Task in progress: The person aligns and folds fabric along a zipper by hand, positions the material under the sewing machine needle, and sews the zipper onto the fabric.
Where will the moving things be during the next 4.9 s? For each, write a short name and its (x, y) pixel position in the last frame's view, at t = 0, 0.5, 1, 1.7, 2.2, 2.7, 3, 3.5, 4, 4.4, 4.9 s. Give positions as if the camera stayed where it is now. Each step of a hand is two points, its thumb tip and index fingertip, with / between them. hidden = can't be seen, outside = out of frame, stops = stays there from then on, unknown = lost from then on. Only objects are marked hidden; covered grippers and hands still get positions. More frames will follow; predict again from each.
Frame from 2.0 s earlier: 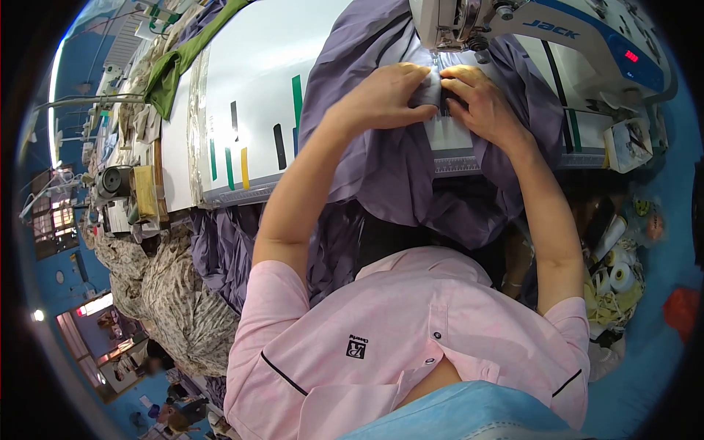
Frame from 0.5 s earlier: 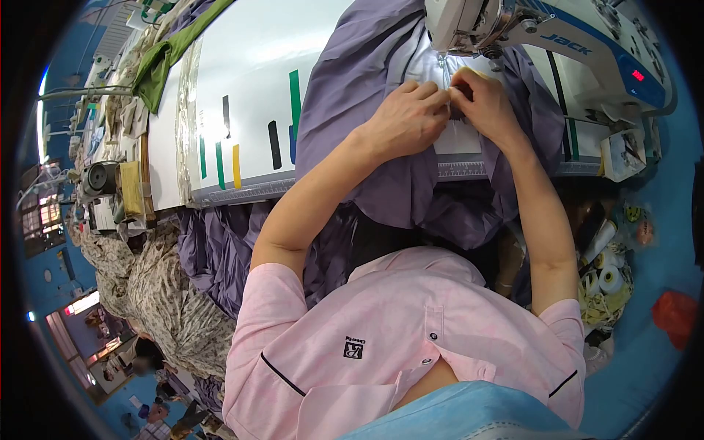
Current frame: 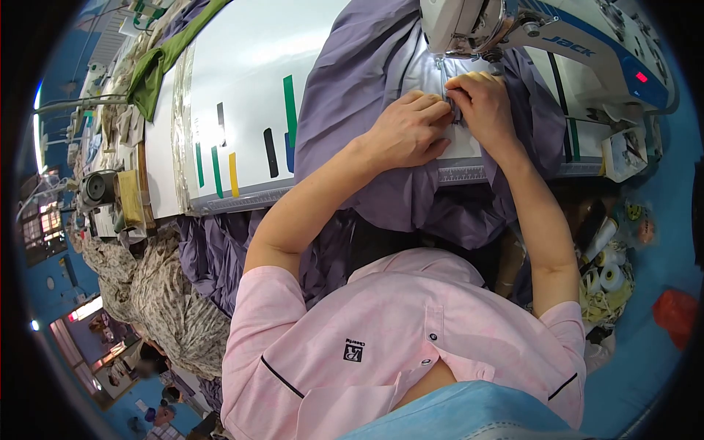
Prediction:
purple fabric with zipper: (401, 176) (400, 176) (400, 175) (409, 162) (410, 151) (406, 149) (405, 149) (408, 156) (409, 158) (411, 164) (413, 171)
left hand: (442, 143)/(449, 122) (442, 143)/(449, 121) (440, 141)/(452, 118) (432, 100)/(437, 87) (422, 68)/(418, 73) (418, 80)/(419, 73) (417, 80)/(420, 77) (428, 81)/(428, 76) (430, 83)/(425, 76) (438, 101)/(437, 94) (437, 119)/(445, 113)
right hand: (451, 91)/(452, 84) (451, 69)/(457, 62) (451, 47)/(459, 35) (459, 102)/(460, 94) (436, 81)/(440, 71) (434, 78)/(436, 64) (435, 79)/(439, 70) (438, 76)/(446, 70) (456, 105)/(445, 95) (466, 117)/(460, 108) (465, 131)/(457, 118)

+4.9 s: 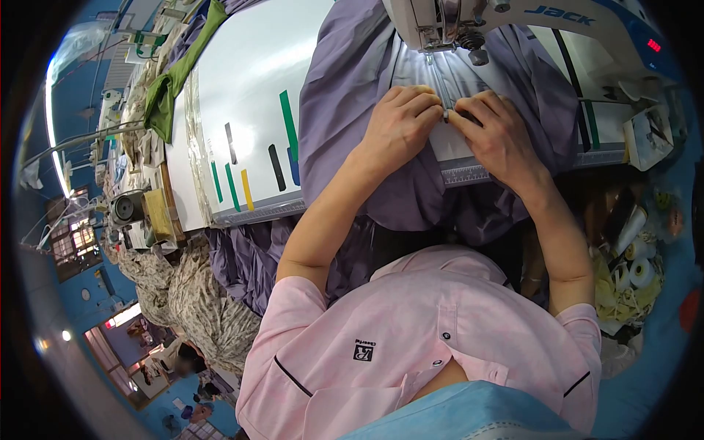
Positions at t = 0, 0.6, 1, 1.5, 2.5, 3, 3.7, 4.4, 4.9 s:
purple fabric with zipper: (411, 176) (408, 174) (403, 163) (398, 150) (388, 142) (325, 157) (264, 253) (329, 270) (262, 338)
left hand: (433, 119)/(439, 111) (432, 121)/(438, 112) (427, 103)/(431, 95) (424, 82)/(426, 74) (393, 52)/(394, 47) (301, 149)/(286, 140) (362, 153)/(358, 138) (362, 236)/(354, 210) (208, 325)/(198, 293)
right hand: (464, 128)/(453, 115) (465, 130)/(453, 114) (460, 114)/(445, 97) (450, 90)/(434, 74) (444, 73)/(438, 50) (354, 208)/(339, 176) (268, 353)/(258, 351) (279, 225)/(279, 193) unknown

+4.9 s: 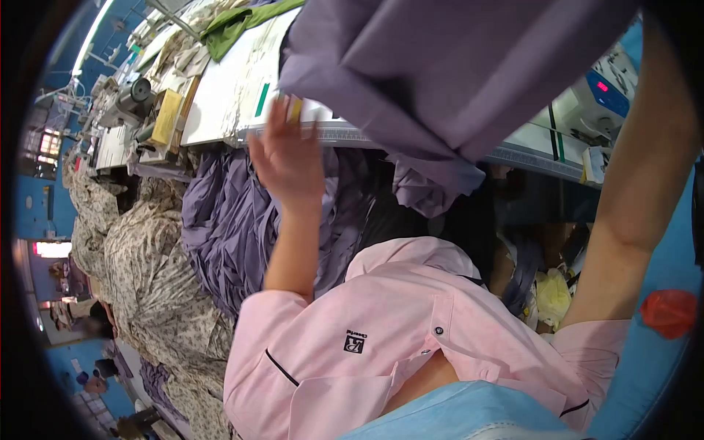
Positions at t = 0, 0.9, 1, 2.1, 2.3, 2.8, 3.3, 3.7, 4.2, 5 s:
purple fabric with zipper: (440, 77) (494, 240) (507, 259) (384, 158) (404, 161) (411, 154) (429, 149) (439, 145) (444, 139) (452, 137)
left hand: (251, 149)/(265, 114) (394, 169)/(398, 174) (455, 184)/(448, 195) (313, 70)/(300, 55) (413, 108)/(413, 87) (413, 109)/(414, 90) (468, 116)/(472, 104) (480, 113)/(477, 105) (478, 101)/(477, 95) (486, 103)/(491, 95)
right hand: outside (683, 182)/(685, 160) (689, 224)/(693, 203) (493, 123)/(493, 126) (495, 125)/(496, 125) (488, 118)/(494, 107) (490, 113)/(501, 98) (492, 109)/(508, 94) (502, 114)/(498, 113) (500, 107)/(501, 104)

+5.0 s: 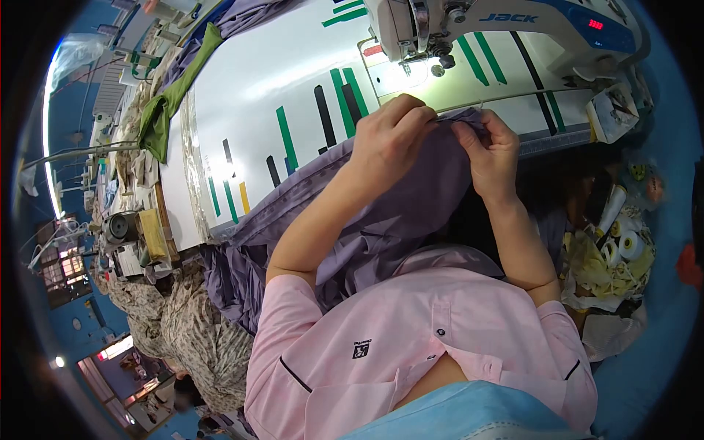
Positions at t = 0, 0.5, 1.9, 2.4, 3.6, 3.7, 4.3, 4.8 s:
purple fabric with zipper: (396, 203) (392, 205) (378, 224) (380, 228) (394, 184) (395, 184) (401, 189) (393, 178)
left hand: (430, 126)/(432, 115) (433, 138)/(440, 124) (381, 123)/(386, 117) (362, 137)/(369, 132) (408, 100)/(411, 92) (407, 105)/(411, 94) (410, 118)/(410, 97) (402, 101)/(404, 83)
right hand: (451, 126)/(452, 117) (451, 134)/(462, 128) (412, 164)/(428, 146) (398, 184)/(407, 171) (442, 158)/(454, 153) (444, 167)/(456, 158) (436, 99)/(422, 89) (434, 89)/(416, 78)

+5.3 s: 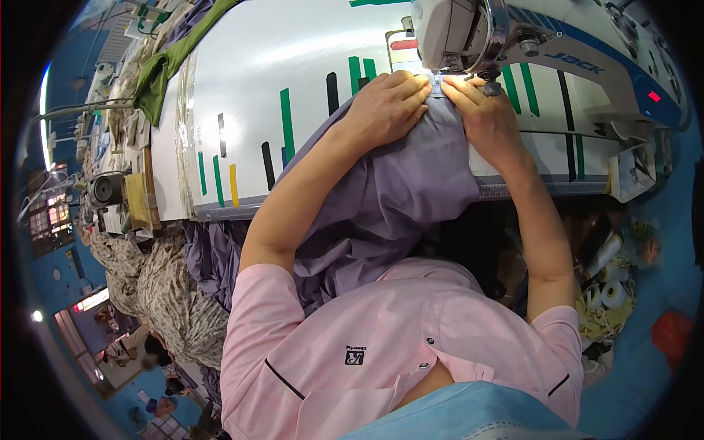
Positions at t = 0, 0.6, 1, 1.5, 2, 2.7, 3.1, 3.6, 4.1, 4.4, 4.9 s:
purple fabric with zipper: (396, 189) (391, 188) (391, 186) (390, 192) (391, 191) (378, 200) (367, 207) (368, 221) (369, 205) (356, 190) (382, 220)
left hand: (423, 108)/(431, 88) (422, 100)/(429, 80) (423, 98)/(429, 78) (425, 110)/(433, 90) (424, 109)/(432, 94) (414, 105)/(420, 80) (330, 191)/(315, 169) (311, 181)/(308, 181) (234, 106)/(237, 109) (266, 94)/(264, 86) (430, 152)/(443, 128)
right hand: (463, 103)/(445, 85) (462, 98)/(445, 80) (475, 80)/(472, 68) (476, 84)/(475, 73) (462, 107)/(447, 92) (443, 131)/(456, 122) (412, 226)/(420, 210) (433, 230)/(443, 224) (447, 265)/(439, 267) (421, 275)/(425, 273) (432, 238)/(440, 237)

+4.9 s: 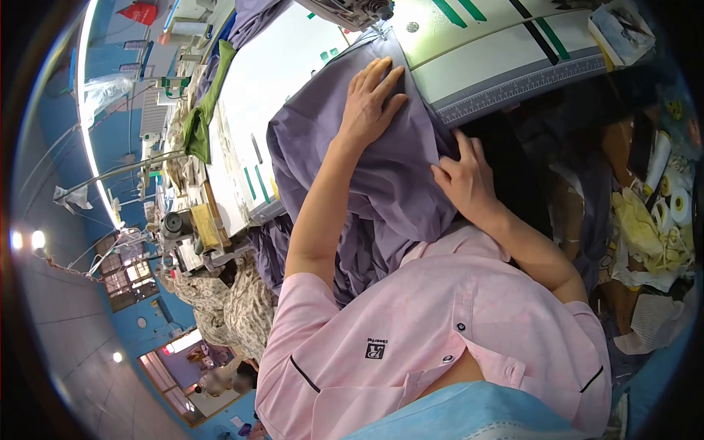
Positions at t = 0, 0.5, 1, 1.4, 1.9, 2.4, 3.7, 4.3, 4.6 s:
purple fabric with zipper: (380, 165) (378, 177) (369, 168) (371, 173) (364, 181) (368, 152) (374, 155) (380, 162) (375, 157)
left hand: (401, 95)/(400, 70) (383, 161)/(385, 150) (358, 150)/(355, 139) (365, 162)/(365, 148) (361, 164)/(369, 142) (426, 188)/(434, 175) (450, 203)/(455, 195) (411, 96)/(403, 74) (406, 92)/(399, 67)
right hand: (436, 172)/(445, 169) (441, 163)/(452, 152) (456, 203)/(460, 202) (453, 153)/(452, 146) (370, 174)/(359, 157) (445, 174)/(440, 163) (428, 192)/(421, 192) (446, 148)/(438, 140) (441, 141)/(435, 135)

